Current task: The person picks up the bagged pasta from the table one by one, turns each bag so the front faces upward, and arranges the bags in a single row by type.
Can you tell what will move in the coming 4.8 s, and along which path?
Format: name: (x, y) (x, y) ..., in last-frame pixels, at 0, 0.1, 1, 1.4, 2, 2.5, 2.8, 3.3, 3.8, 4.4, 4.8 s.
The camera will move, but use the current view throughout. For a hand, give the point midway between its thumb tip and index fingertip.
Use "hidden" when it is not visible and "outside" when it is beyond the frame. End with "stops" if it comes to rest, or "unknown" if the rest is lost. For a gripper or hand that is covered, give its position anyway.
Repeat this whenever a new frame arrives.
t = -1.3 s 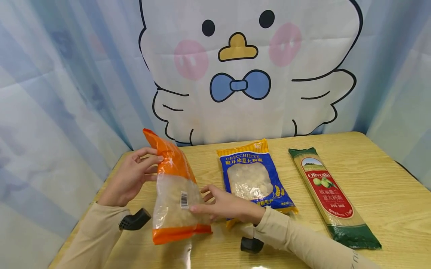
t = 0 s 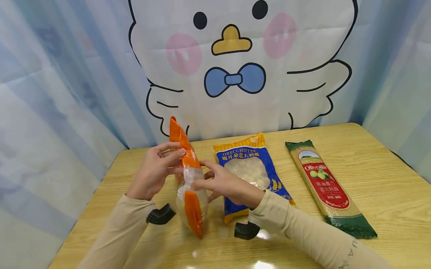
orange and clear pasta bag: (189, 182) (190, 182) (187, 181) (186, 178) (186, 175) (183, 165) (180, 164) (174, 159) (170, 157) (164, 156) (166, 155)
left hand: (186, 148) (188, 148) (173, 150) (158, 162) (170, 166) (160, 156) (155, 151) (151, 139) (146, 134) (146, 130) (142, 132)
right hand: (195, 172) (196, 172) (197, 164) (198, 163) (200, 162) (201, 162) (204, 163) (211, 170) (208, 167) (198, 180) (201, 175)

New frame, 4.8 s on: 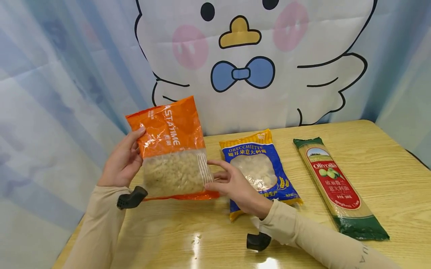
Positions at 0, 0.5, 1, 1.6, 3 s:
orange and clear pasta bag: (172, 152) (179, 163) (184, 167) (183, 174) (182, 186)
left hand: (148, 128) (149, 140) (158, 144) (158, 150) (163, 158)
right hand: (207, 172) (213, 171) (216, 175) (214, 183) (211, 197)

